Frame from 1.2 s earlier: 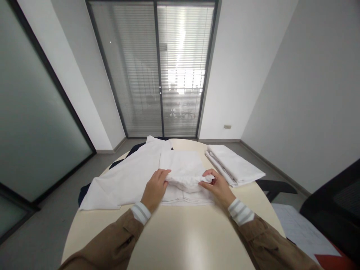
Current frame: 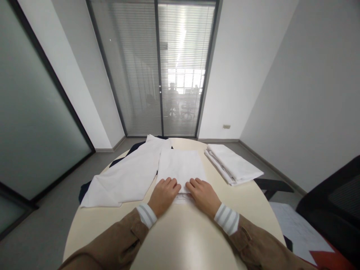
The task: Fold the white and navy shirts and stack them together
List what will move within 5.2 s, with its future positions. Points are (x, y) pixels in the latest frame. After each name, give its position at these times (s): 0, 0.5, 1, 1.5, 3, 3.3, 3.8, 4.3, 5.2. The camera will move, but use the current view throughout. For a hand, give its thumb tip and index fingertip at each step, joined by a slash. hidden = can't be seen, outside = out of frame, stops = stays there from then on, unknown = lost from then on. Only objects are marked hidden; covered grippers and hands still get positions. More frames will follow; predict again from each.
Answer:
white shirt: (182, 174) (182, 176) (182, 176) (183, 187) (188, 208) (189, 207) (188, 200) (189, 186) (188, 186)
left hand: (176, 189)/(176, 191) (175, 199)/(176, 198) (174, 203)/(173, 201) (178, 216)/(188, 196) (175, 177)/(170, 167) (172, 172)/(167, 163) (170, 164)/(169, 162) (174, 176)/(172, 168) (171, 176)/(170, 169)
right hand: (191, 190)/(189, 190) (190, 205)/(189, 202) (190, 210)/(184, 186) (196, 205)/(196, 206) (195, 175)/(204, 167) (205, 170)/(207, 161) (205, 170)/(203, 163) (204, 174)/(203, 164) (205, 180)/(202, 170)

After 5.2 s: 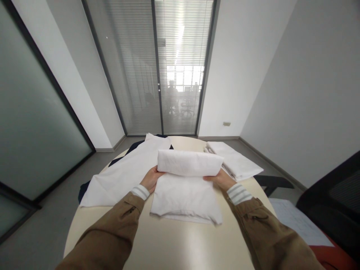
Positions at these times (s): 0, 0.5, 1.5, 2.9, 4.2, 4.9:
white shirt: (187, 184) (189, 189) (187, 186) (195, 182) (195, 183) (190, 184)
left hand: (169, 174)/(168, 167) (163, 169)/(163, 163) (161, 165)/(165, 164) (169, 173)/(170, 168) (171, 174)/(174, 166) (192, 192)/(189, 173)
right hand: (204, 178)/(201, 167) (204, 176)/(201, 173) (207, 169)/(203, 172) (179, 197)/(169, 186) (171, 209)/(166, 194) (191, 179)/(191, 167)

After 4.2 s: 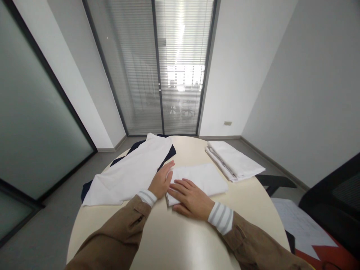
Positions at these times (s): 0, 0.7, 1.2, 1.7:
left hand: (173, 174)/(176, 165) (194, 192)/(190, 173) (193, 190)/(189, 175) (183, 188)/(184, 177)
right hand: (173, 208)/(167, 193) (192, 179)/(193, 167) (199, 171)/(202, 164) (214, 169)/(206, 165)

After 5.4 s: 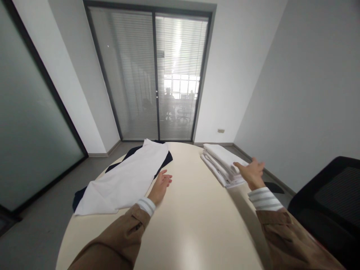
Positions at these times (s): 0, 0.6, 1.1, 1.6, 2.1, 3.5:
white shirt: (225, 160) (227, 160) (233, 162) stops
white button-up shirt: (125, 181) (125, 181) (128, 180) (130, 177) (147, 177) hidden
navy shirt: (114, 167) (114, 167) (114, 167) (114, 167) (114, 167) (150, 171)
left hand: (169, 175)/(167, 172) (172, 180)/(171, 174) (152, 178)/(151, 177) (152, 166)/(151, 168) (178, 190)/(180, 190) (148, 179)/(144, 174)
right hand: (232, 161)/(249, 154) (209, 163)/(214, 156) (194, 174)/(193, 166) (194, 177)/(189, 170) (182, 184)/(176, 179) unknown

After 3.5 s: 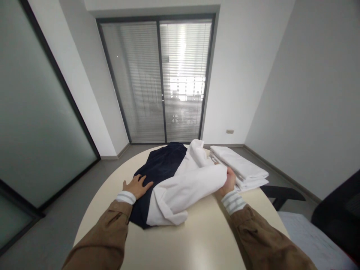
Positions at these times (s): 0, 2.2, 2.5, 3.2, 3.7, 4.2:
white button-up shirt: hidden (182, 214) (177, 204) (183, 201) (188, 201) (190, 203)
navy shirt: (153, 174) (132, 179) stops
left hand: (151, 182)/(147, 177) (180, 188)/(175, 170) (169, 182)/(172, 177) (167, 173)/(167, 169) (160, 175)/(156, 170) (169, 183)/(167, 182)

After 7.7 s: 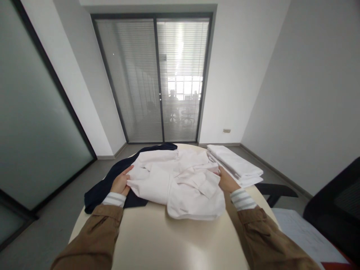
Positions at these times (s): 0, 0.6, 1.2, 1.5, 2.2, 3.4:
white button-up shirt: (180, 181) (175, 183) (177, 198) (173, 208) (173, 219) (172, 216)
left hand: (134, 178)/(134, 167) (161, 188)/(160, 177) (163, 236)/(157, 231) outside/(148, 263) (139, 250)/(132, 250) (137, 176)/(131, 179)
right hand: (210, 174)/(211, 167) (183, 224)/(175, 199) outside/(206, 262) (204, 258)/(187, 202) outside/(195, 246) (195, 235)/(194, 207)

